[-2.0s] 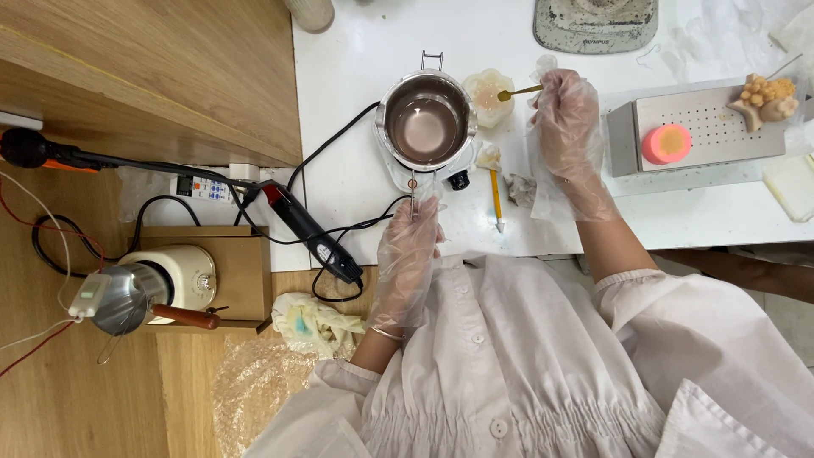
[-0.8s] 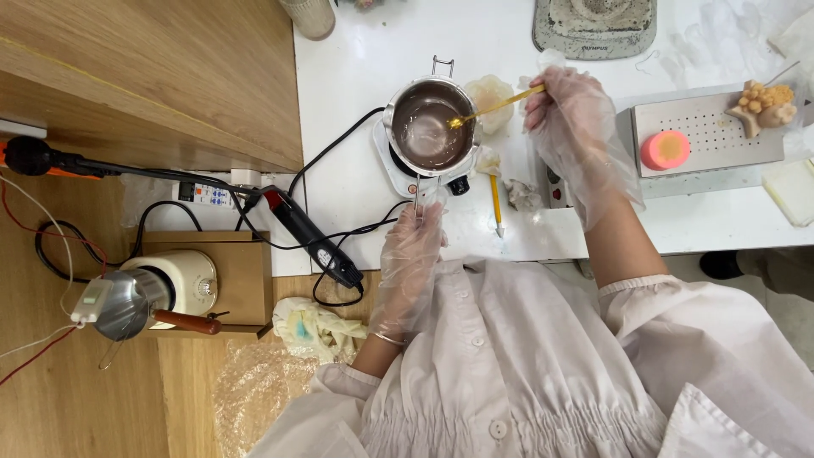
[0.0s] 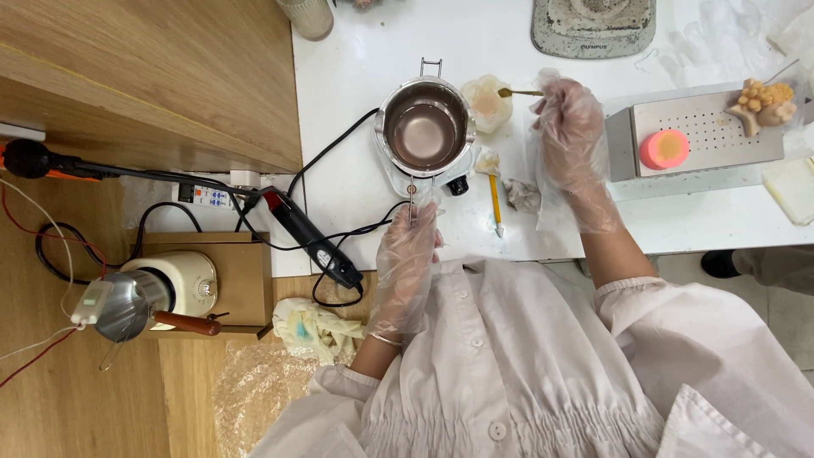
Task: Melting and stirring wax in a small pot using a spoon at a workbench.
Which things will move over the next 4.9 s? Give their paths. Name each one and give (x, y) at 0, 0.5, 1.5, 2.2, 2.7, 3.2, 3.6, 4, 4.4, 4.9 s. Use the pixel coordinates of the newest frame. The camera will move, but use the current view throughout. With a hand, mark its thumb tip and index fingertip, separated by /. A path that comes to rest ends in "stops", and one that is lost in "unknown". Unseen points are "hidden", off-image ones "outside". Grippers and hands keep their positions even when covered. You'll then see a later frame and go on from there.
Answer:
small steel melting pot: (425, 126) (437, 124) (425, 125) (434, 124) (441, 122) (426, 122) (425, 122) (430, 124) (441, 123) (430, 122)
long gold spoon: (532, 93) (487, 111) (540, 92) (487, 104) (480, 124) (533, 78) (534, 92) (500, 91) (481, 121) (508, 96)
right hand: (553, 88)/(544, 96) (517, 79)/(508, 93) (587, 62)/(571, 76) (519, 80)/(509, 93) (519, 87)/(511, 100) (599, 47)/(581, 61) (564, 69)/(552, 81) (548, 70)/(534, 81) (516, 83)/(508, 99) (568, 61)/(553, 72)

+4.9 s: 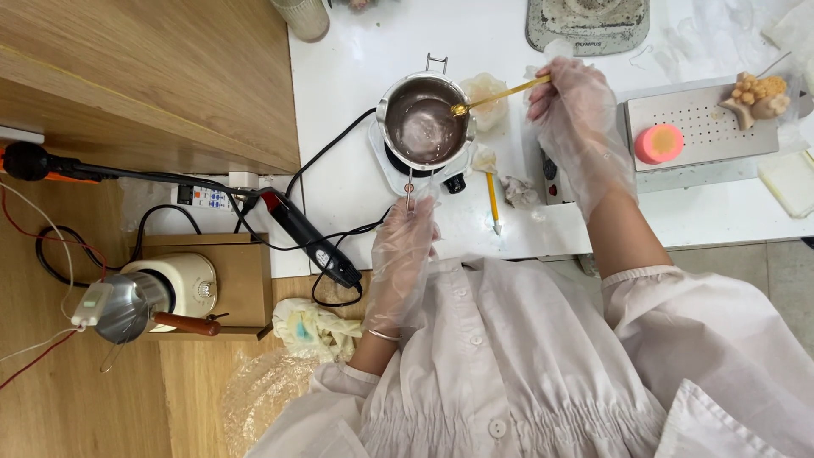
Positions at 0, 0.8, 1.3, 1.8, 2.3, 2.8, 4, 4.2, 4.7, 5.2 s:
long gold spoon: (504, 94) (528, 86) (483, 106) (483, 109) (530, 83) (504, 77) (532, 80) (532, 92) (494, 98) (475, 123)
right hand: (562, 58)/(548, 69) (548, 79)/(539, 85) (512, 77)/(503, 90) (532, 69)/(521, 85) (580, 52)/(563, 65) (550, 62)/(535, 70) (591, 54)/(573, 68) (564, 70)/(553, 80) (539, 77)/(525, 86) (519, 89)/(509, 103)

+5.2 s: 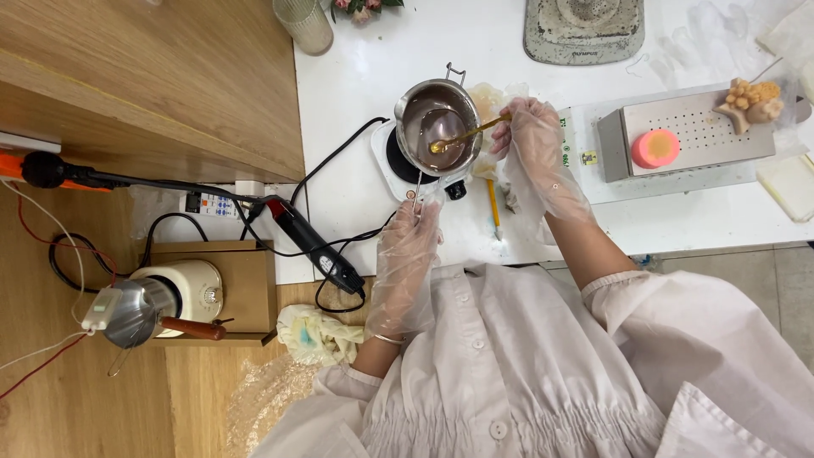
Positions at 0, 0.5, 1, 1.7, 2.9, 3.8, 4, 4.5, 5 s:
long gold spoon: (474, 131) (518, 94) (526, 103) (479, 127) (527, 102) (473, 128) (488, 115) (534, 100) (519, 91)
right hand: (517, 97)/(507, 111) (577, 65)/(563, 78) (547, 91)/(538, 100) (511, 98)/(500, 111) (549, 90)/(540, 100) (516, 94)/(506, 107) (540, 81)/(528, 95) (580, 75)/(566, 84) (551, 86)/(539, 90)

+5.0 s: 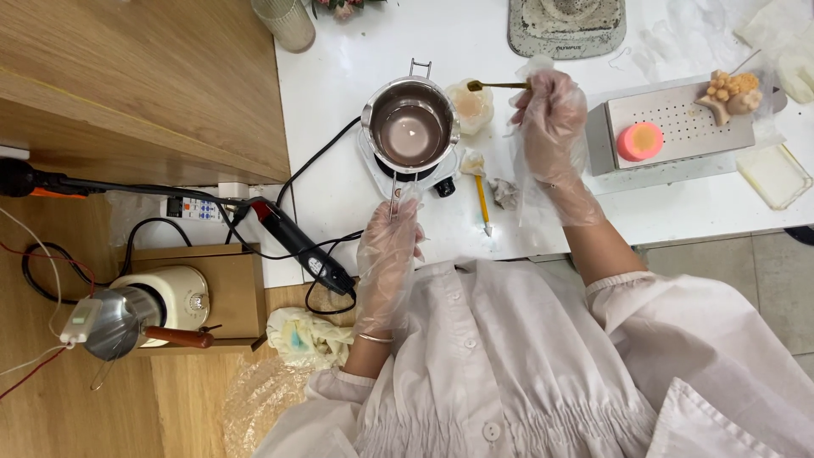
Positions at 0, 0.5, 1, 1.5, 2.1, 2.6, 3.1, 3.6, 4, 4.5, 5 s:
long gold spoon: (506, 85) (466, 118) (484, 98) (514, 94) (499, 78) (465, 117) (479, 100) (502, 88) (491, 81) (477, 69) (459, 123)
right hand: (538, 80)/(526, 84) (499, 88)/(489, 100) (542, 64)/(526, 78) (560, 67)/(546, 78) (534, 77)/(520, 78) (496, 88)/(486, 100) (535, 68)/(521, 81) (552, 61)/(540, 73) (531, 52)/(521, 63) (529, 38)/(514, 53) (493, 84)/(485, 100)

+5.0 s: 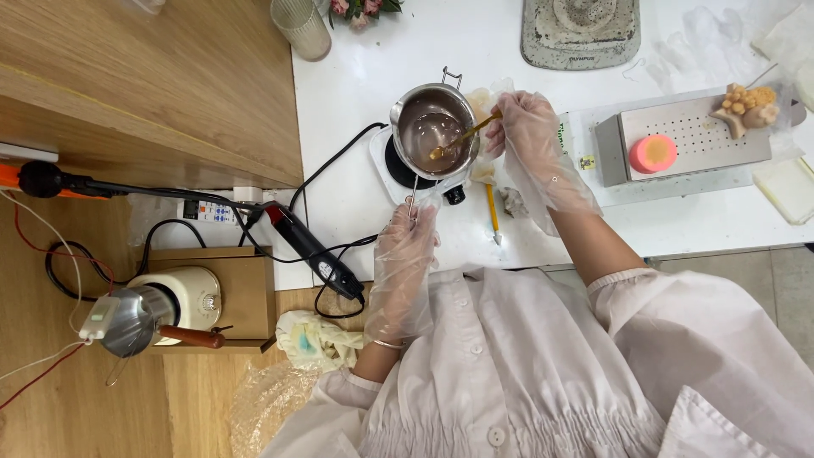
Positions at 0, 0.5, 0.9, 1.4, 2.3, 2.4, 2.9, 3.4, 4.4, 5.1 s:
small steel melting pot: (434, 131) (423, 135) (422, 136) (421, 136) (434, 131) (435, 131) (423, 132) (421, 136) (419, 139) (437, 132)
long gold spoon: (469, 132) (511, 90) (518, 92) (506, 93) (478, 124) (472, 131) (505, 102) (520, 98) (511, 89) (477, 136)
right hand: (504, 95)/(496, 110) (568, 59)/(552, 74) (567, 64)/(556, 78) (547, 58)/(535, 75) (507, 97)/(497, 110) (506, 100)/(496, 115) (560, 72)/(548, 86) (565, 73)/(558, 82) (594, 45)/(569, 68) (524, 104)/(508, 118)

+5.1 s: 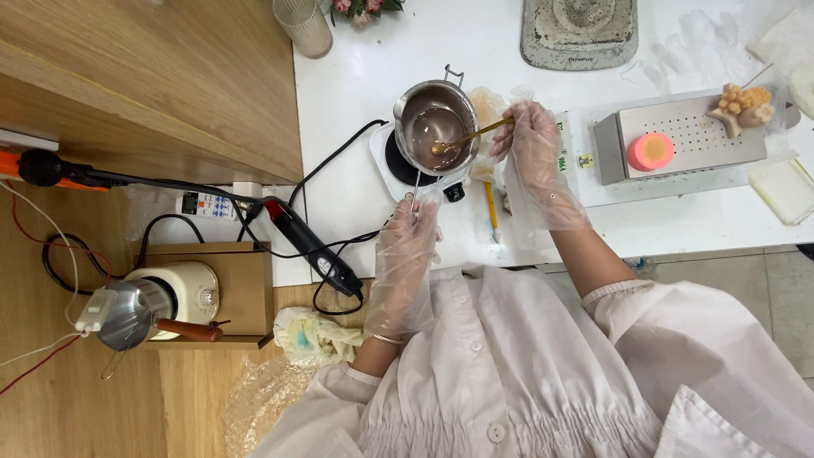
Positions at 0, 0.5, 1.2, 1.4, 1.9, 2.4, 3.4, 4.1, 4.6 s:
small steel melting pot: (436, 129) (427, 131) (423, 133) (423, 133) (423, 133) (423, 131) (428, 130) (416, 136) (418, 137)
long gold spoon: (476, 134) (515, 98) (516, 98) (515, 96) (508, 85) (446, 134) (470, 132) (501, 107) (497, 108)
left hand: (432, 202)/(432, 211) (427, 206)/(428, 213) (423, 213)/(423, 213) (424, 214)/(424, 215) (423, 212)/(422, 214) (424, 207)/(424, 211) (426, 205)/(427, 211) (417, 213)/(417, 220) (419, 215)/(418, 219)
right hand: (522, 102)/(507, 116) (577, 79)/(560, 88) (571, 74)/(556, 86) (571, 69)/(556, 82) (585, 50)/(559, 71) (447, 111)/(457, 119) (517, 96)/(504, 110) (548, 82)/(538, 89) (535, 79)/(522, 88)

